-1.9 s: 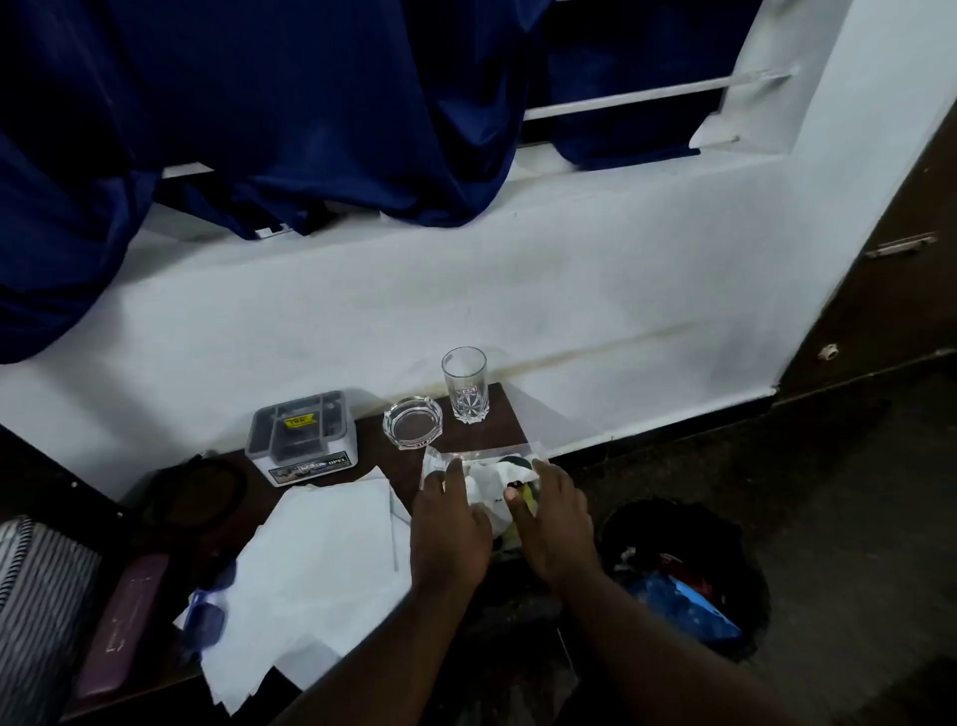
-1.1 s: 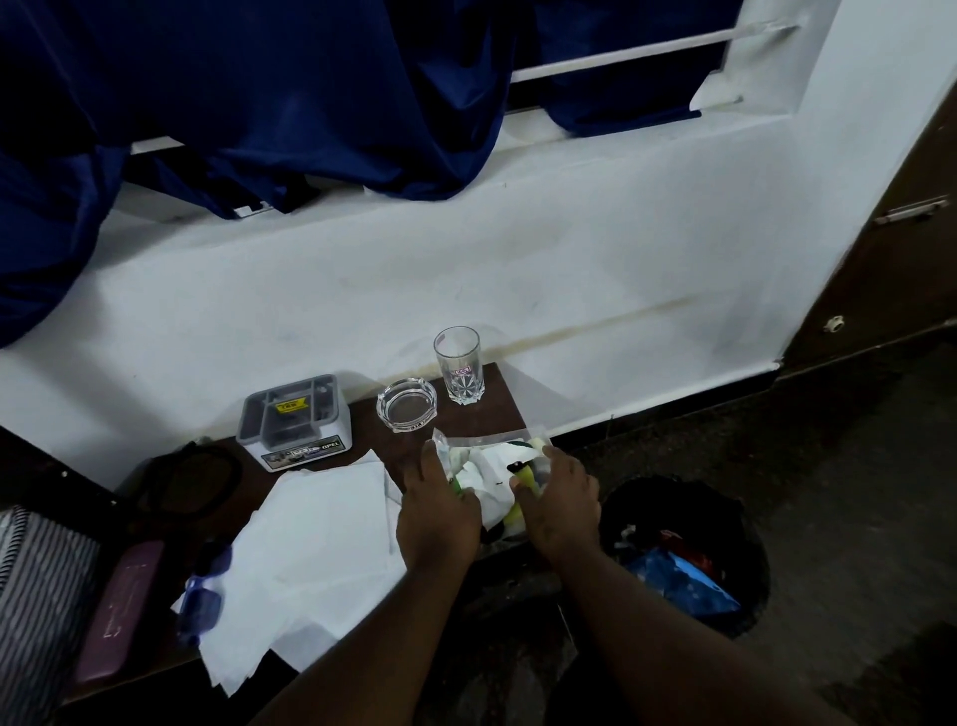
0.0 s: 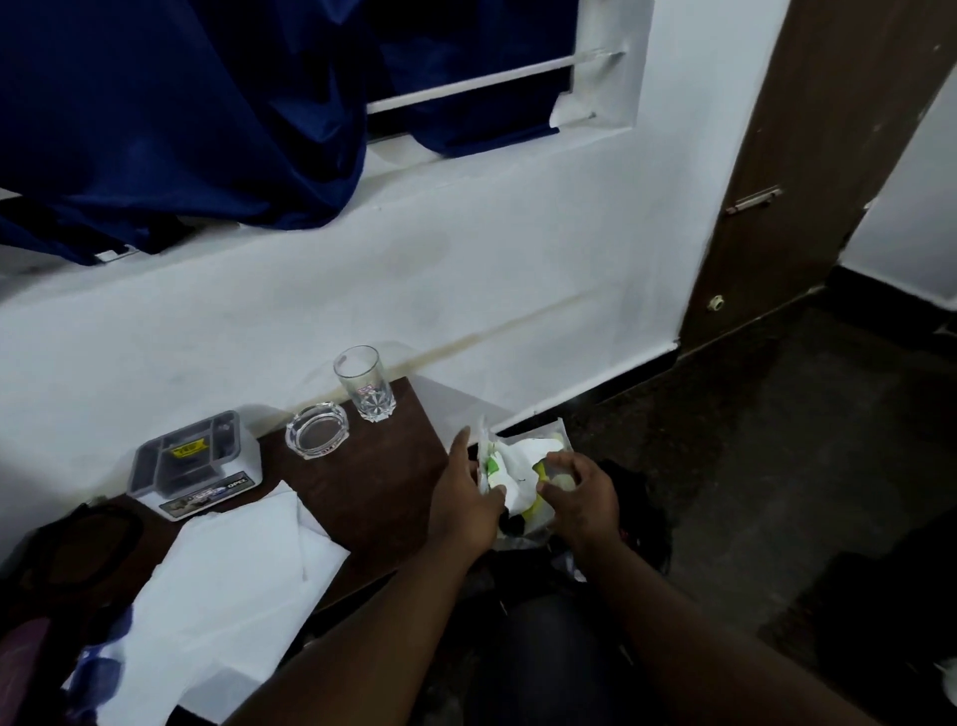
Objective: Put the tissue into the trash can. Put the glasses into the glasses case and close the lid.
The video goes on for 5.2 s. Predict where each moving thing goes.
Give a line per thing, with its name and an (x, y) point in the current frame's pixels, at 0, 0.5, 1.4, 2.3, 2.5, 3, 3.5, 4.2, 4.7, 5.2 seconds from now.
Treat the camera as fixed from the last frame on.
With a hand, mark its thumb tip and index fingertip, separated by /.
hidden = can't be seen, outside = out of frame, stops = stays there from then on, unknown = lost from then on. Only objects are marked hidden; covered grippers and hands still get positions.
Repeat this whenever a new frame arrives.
crumpled tissues and plastic wrapper: (522, 477) (585, 506) (566, 540) hidden hidden hidden hidden hidden hidden hidden
purple glasses case: (18, 666) (18, 666) (18, 666) (18, 666) (18, 666) (18, 666) (2, 686) outside (75, 508) (134, 452)
left hand: (503, 488)/(465, 425) (587, 519)/(554, 456) (551, 542)/(526, 463) (209, 603)/(169, 502) (105, 667)/(50, 566) outside outside outside outside/(14, 520) (19, 513)/(42, 458)
right hand: (541, 487)/(548, 463) (607, 526)/(610, 502) (582, 506)/(582, 479) (219, 546)/(227, 498) (100, 609)/(109, 556) outside outside outside/(6, 536) (30, 553)/(72, 486) (90, 497)/(119, 443)

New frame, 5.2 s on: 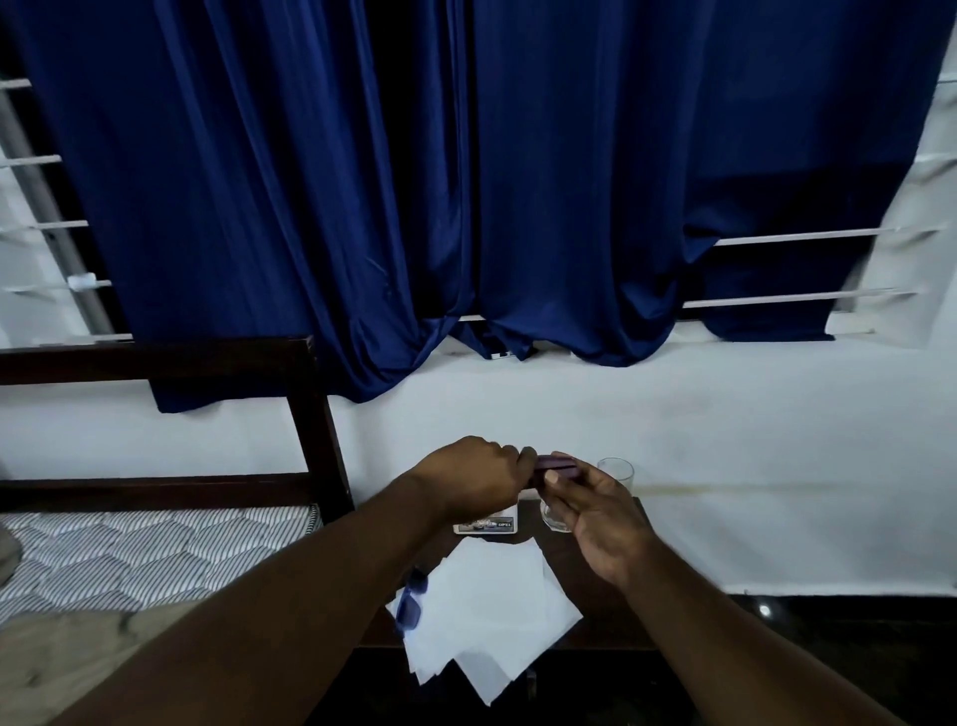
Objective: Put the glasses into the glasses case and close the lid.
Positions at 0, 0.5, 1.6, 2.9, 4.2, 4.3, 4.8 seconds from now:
purple glasses case: (541, 469) (537, 472) (346, 567) (422, 563) (504, 491) (507, 488) (516, 482)
blue-framed glasses: (411, 600) (411, 600) (411, 600) (428, 555) (505, 510) (510, 506) (521, 497)
left hand: (513, 475)/(520, 453) (493, 484)/(497, 458) (288, 571)/(307, 580) (374, 546)/(395, 552) (442, 467)/(466, 478) (448, 463)/(474, 474) (447, 448)/(480, 472)
right hand: (548, 480)/(545, 460) (568, 482)/(563, 458) (416, 576)/(412, 577) (432, 532)/(420, 541) (575, 496)/(577, 481) (575, 512)/(576, 488) (575, 511)/(576, 481)

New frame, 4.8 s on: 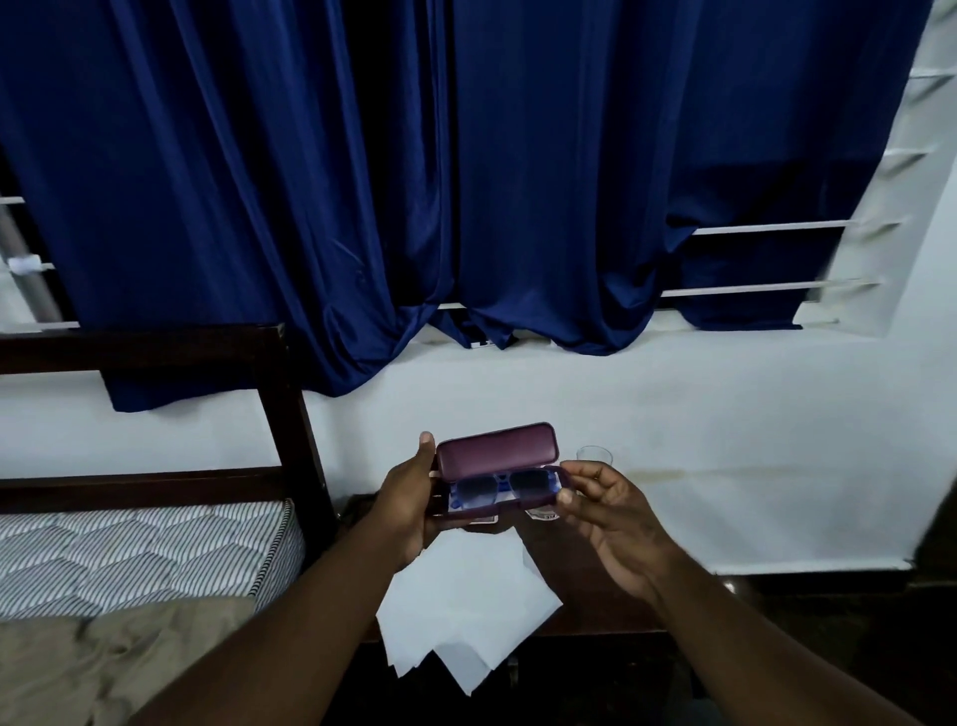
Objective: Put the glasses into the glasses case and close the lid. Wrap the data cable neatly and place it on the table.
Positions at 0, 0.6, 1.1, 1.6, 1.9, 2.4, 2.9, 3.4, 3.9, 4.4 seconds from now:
purple glasses case: (499, 472) (508, 464) (510, 465) (497, 471) (486, 472) (404, 497) (325, 550) (323, 591) (325, 594) (330, 555)
left hand: (428, 438)/(462, 462) (452, 443)/(464, 451) (457, 469)/(461, 452) (449, 472)/(450, 459) (441, 477)/(440, 462) (363, 516)/(361, 501) (307, 591)/(293, 581) (315, 636)/(302, 631) (319, 626)/(300, 638) (351, 585)/(345, 570)
right hand: (559, 500)/(559, 469) (562, 483)/(563, 448) (563, 471)/(557, 442) (549, 458)/(541, 447) (535, 460)/(530, 450) (450, 474)/(450, 474) (358, 512)/(358, 511) (341, 552)/(341, 551) (346, 555)/(347, 553) (392, 533)/(385, 523)

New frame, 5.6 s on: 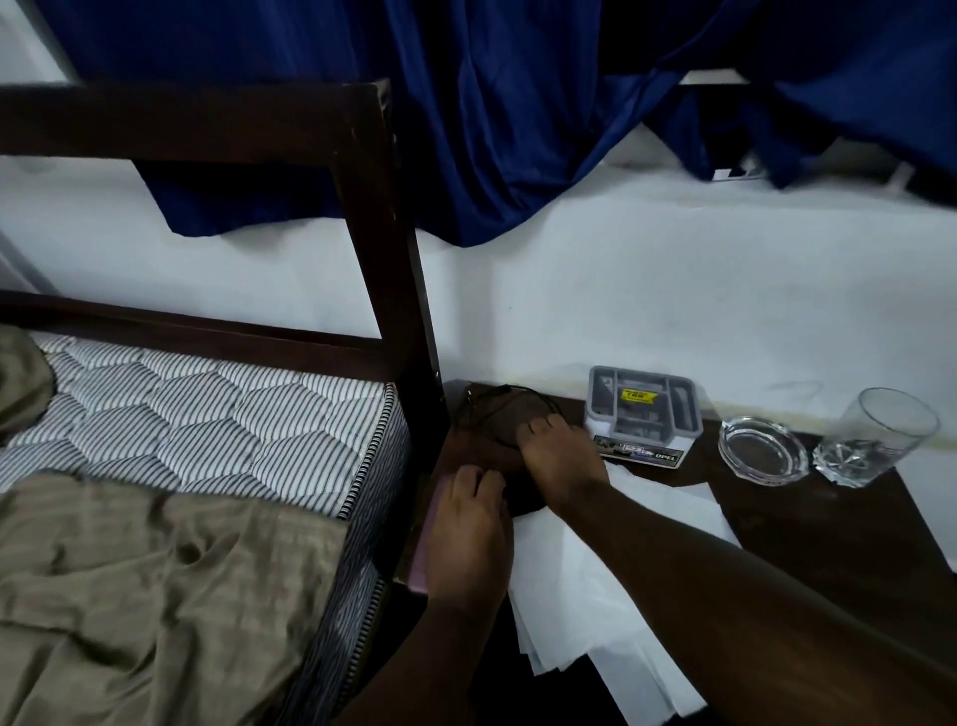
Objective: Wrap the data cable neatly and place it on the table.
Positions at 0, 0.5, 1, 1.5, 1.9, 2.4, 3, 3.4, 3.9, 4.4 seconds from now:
black data cable: (511, 415) (538, 378) hidden hidden hidden hidden hidden hidden hidden hidden
left hand: (502, 517)/(505, 497) (526, 437)/(529, 416) (677, 311)/(655, 265) unknown
right hand: (541, 447)/(528, 429) (588, 404)/(571, 392) (797, 281)/(775, 296) unknown

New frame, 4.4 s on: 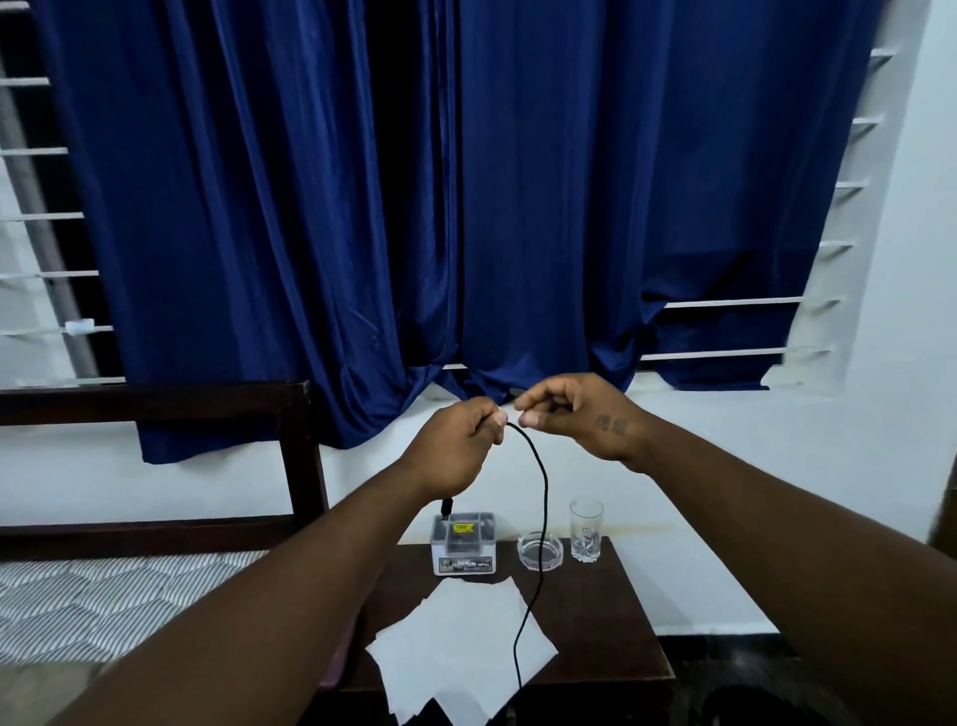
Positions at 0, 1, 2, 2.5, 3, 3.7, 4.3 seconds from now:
black data cable: (538, 461) (520, 443) (507, 434) (513, 434) (483, 441) (496, 440) (504, 437)
left hand: (502, 410)/(496, 439) (510, 380)/(523, 400) (501, 412)/(519, 441) (514, 395)/(532, 406) (486, 394)/(497, 409) (495, 416)/(512, 437) (502, 401)/(519, 408)
right hand: (527, 420)/(524, 418) (516, 408)/(508, 417) (511, 413)/(528, 416) (533, 413)/(520, 410) (489, 458)/(481, 477) (506, 412)/(521, 415) (519, 442)/(506, 446)

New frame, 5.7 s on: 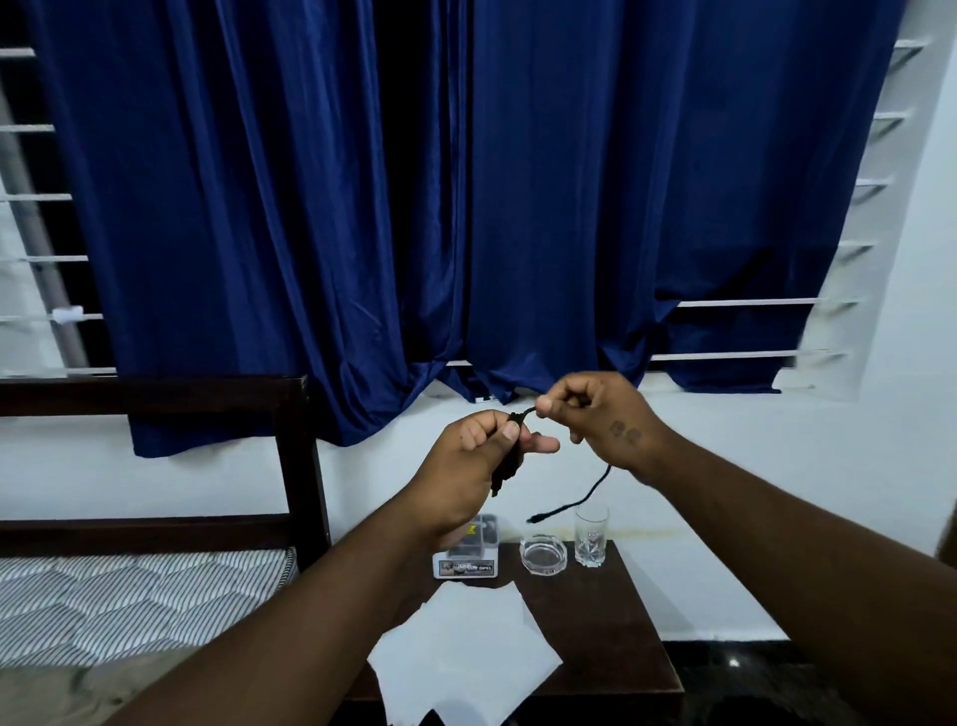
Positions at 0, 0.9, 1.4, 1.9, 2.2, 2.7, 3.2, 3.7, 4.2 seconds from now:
black data cable: (510, 454) (482, 458) (502, 471) (505, 473) (501, 462) (493, 462) (505, 463) (519, 468) (523, 475)
left hand: (510, 424)/(523, 443) (481, 434)/(493, 452) (498, 455)/(510, 473) (503, 444)/(518, 460) (477, 438)/(493, 452) (467, 445)/(481, 458) (466, 446)/(492, 442) (497, 461)/(506, 459) (502, 465)/(512, 466)
right hand: (534, 401)/(545, 416) (493, 501)/(492, 523) (519, 436)/(526, 448) (533, 433)/(521, 438) (524, 448)/(496, 445) (509, 452)/(498, 451) (518, 451)/(508, 458) (528, 449)/(516, 449) (542, 455)/(537, 450)

